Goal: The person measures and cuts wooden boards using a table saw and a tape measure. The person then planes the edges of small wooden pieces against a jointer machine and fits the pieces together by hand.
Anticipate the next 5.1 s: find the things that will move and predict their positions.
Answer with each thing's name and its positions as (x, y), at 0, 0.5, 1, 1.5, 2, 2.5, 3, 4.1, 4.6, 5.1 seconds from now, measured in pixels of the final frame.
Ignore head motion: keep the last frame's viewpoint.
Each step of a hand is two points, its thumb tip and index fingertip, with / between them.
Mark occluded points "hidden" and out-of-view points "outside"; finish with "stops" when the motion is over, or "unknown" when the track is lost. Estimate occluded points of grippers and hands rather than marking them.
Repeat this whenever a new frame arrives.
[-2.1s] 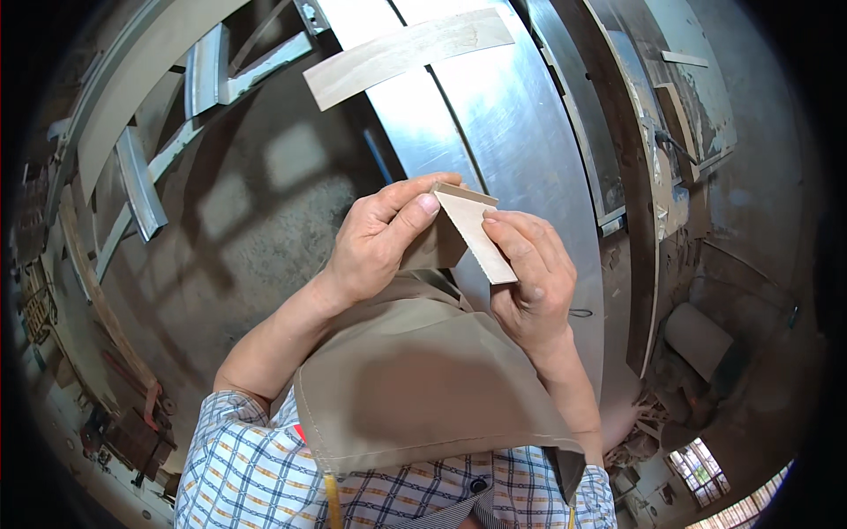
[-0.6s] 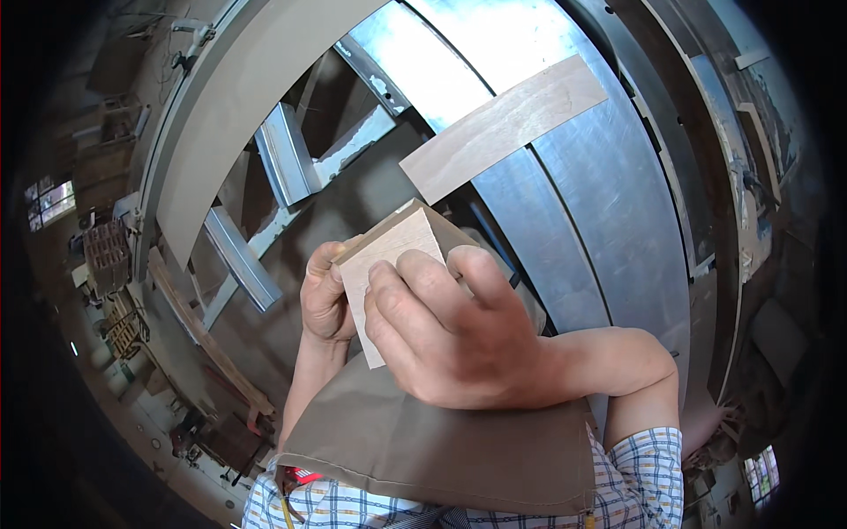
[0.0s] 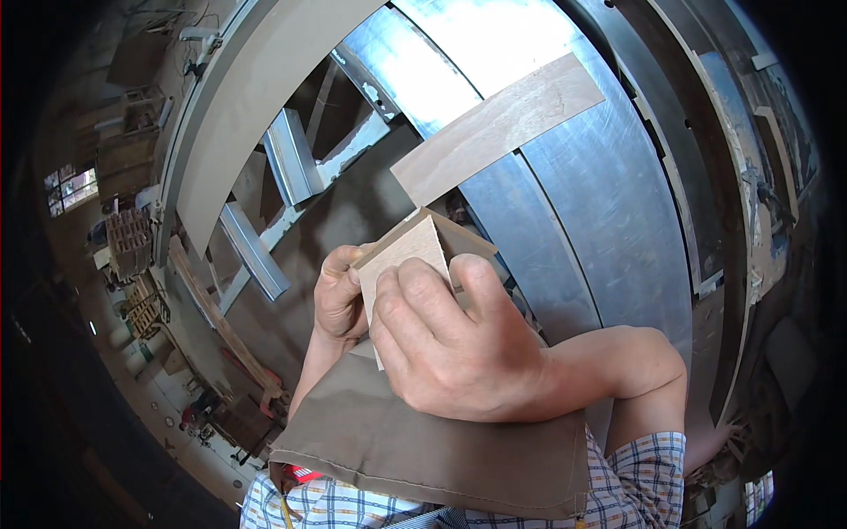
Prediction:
small pale plywood square: (394, 264) (370, 261) (315, 270) (306, 279) (313, 301) (342, 303) (327, 328) (345, 334) (339, 328) (326, 322)
small brown grooved board square: (458, 241) (435, 223) (381, 235) (373, 241) (315, 309) (316, 337) (322, 349) (395, 286) stops
left hand: (351, 271)/(357, 252) (335, 286)/(334, 262) (311, 299)/(310, 279) (307, 307)/(304, 288) (303, 287)/(310, 259) (313, 300)/(325, 271) (305, 310)/(317, 283) (320, 339)/(321, 318) (323, 334)/(324, 314) (323, 323)/(325, 309)
right hand: (411, 336)/(405, 309) (409, 323)/(399, 299) (349, 335)/(348, 316) (340, 341)/(336, 324) (381, 286)/(338, 271) (379, 292)/(362, 273) (379, 314)/(349, 297) (373, 386)/(374, 360) (365, 387)/(360, 360) (355, 369)/(352, 351)

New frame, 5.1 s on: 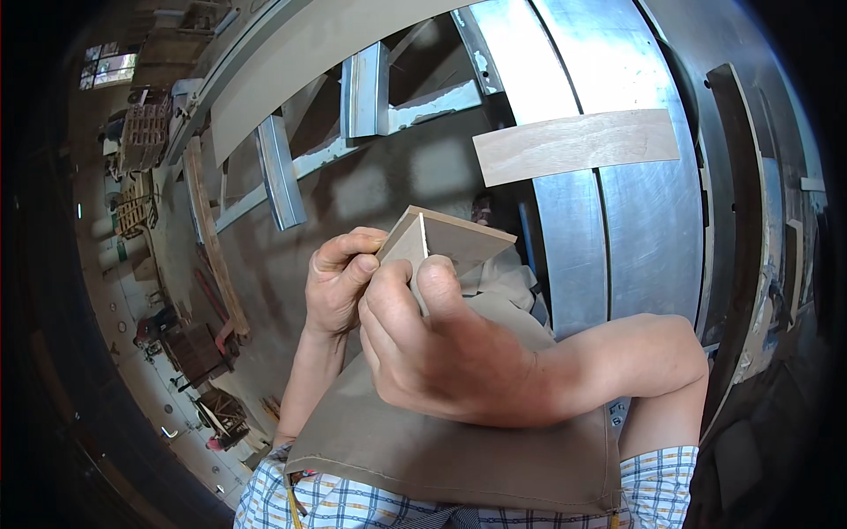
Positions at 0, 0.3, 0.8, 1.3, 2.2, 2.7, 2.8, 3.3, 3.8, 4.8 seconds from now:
small pale plywood square: (409, 251) (408, 249) (404, 243) (401, 244) (408, 246) (631, 246) (650, 260) (648, 277) stops
small brown grooved board square: (463, 243) (464, 243) (462, 220) (458, 195) (420, 199) (506, 223) (533, 225) (550, 203) (563, 228) (563, 228)
thick wooden block: (793, 270) (793, 270) (793, 270) (793, 270) (793, 270) (793, 270) (793, 270) (793, 270) (793, 270) (764, 371)
left hand: (366, 261)/(375, 246) (367, 257)/(375, 244) (361, 257)/(364, 239) (366, 251)/(370, 231) (372, 245)/(379, 226) (475, 187)/(481, 179) (509, 187)/(513, 179) (540, 186)/(547, 166) (690, 352)/(715, 332) (695, 341)/(718, 327)
right hand: (402, 319)/(409, 297) (401, 314)/(409, 294) (412, 315)/(412, 297) (435, 294)/(423, 270) (439, 286)/(429, 264) (620, 273)/(627, 250) (624, 288)/(636, 264) (629, 316)/(636, 302) (753, 369)/(768, 362) (750, 380)/(760, 365)

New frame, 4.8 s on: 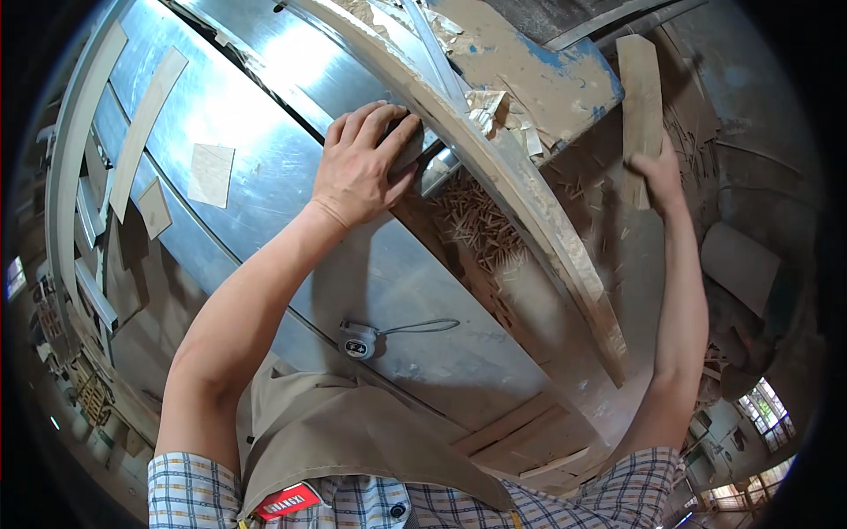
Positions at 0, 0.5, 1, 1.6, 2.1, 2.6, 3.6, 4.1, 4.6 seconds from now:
small pale plywood square: (210, 175) (210, 175) (210, 175) (210, 175) (210, 175) (210, 175) (210, 175) (182, 183) (164, 199)
small brown grooved board square: (155, 208) (155, 208) (155, 208) (155, 208) (155, 208) (155, 208) (155, 208) (159, 240) (162, 274)
thick wooden block: (641, 116) (641, 112) (679, 105) (658, 95) outside hidden hidden hidden hidden
metal sliding saw table with crosscut fence: (179, 172) (179, 172) (179, 172) (179, 172) (179, 172) (179, 172) (155, 84) (158, 98) (159, 101)
left hand: (407, 164)/(416, 115) (400, 163)/(414, 113) (402, 163)/(414, 114) (416, 168)/(424, 113) (428, 164)/(429, 117) (340, 186)/(333, 144) (125, 184)/(114, 178) (129, 188)/(118, 184) (131, 196)/(121, 188)
right hand: (633, 149)/(637, 122) (635, 152)/(656, 120) (646, 144)/(669, 112) (649, 143)/(671, 105) (580, 3)/outside (266, 368)/(253, 351) (143, 188)/(129, 161) (190, 254)/(173, 200) (151, 201)/(141, 162)

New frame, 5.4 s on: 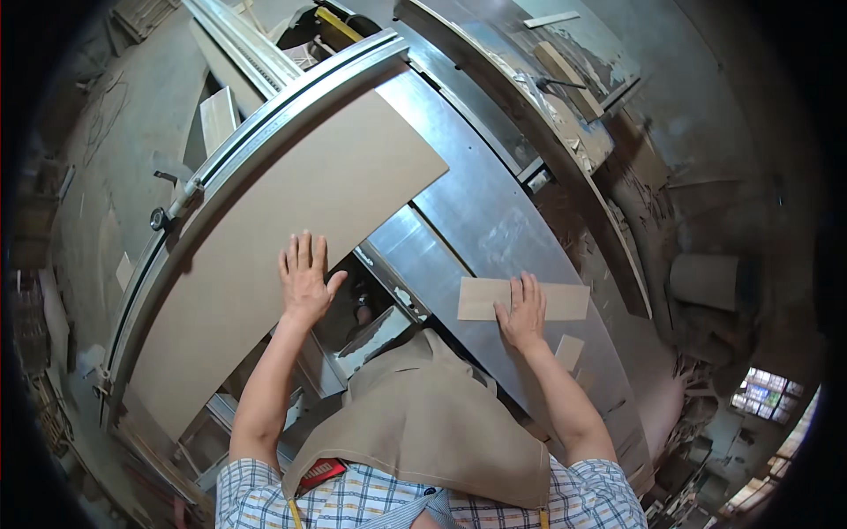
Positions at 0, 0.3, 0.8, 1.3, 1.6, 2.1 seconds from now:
large beige board: (271, 245) (291, 232) (328, 198) (325, 194) (281, 243) (253, 286)
left hand: (341, 271)/(319, 236) (367, 246)/(350, 212) (383, 227)/(375, 195) (369, 230)/(361, 200) (380, 252)/(361, 231) (299, 297)/(310, 285)
right hand: (499, 303)/(515, 276) (453, 248)/(461, 217) (432, 190)/(438, 162) (424, 191)/(428, 165) (441, 178)/(441, 153) (437, 167)/(433, 143)

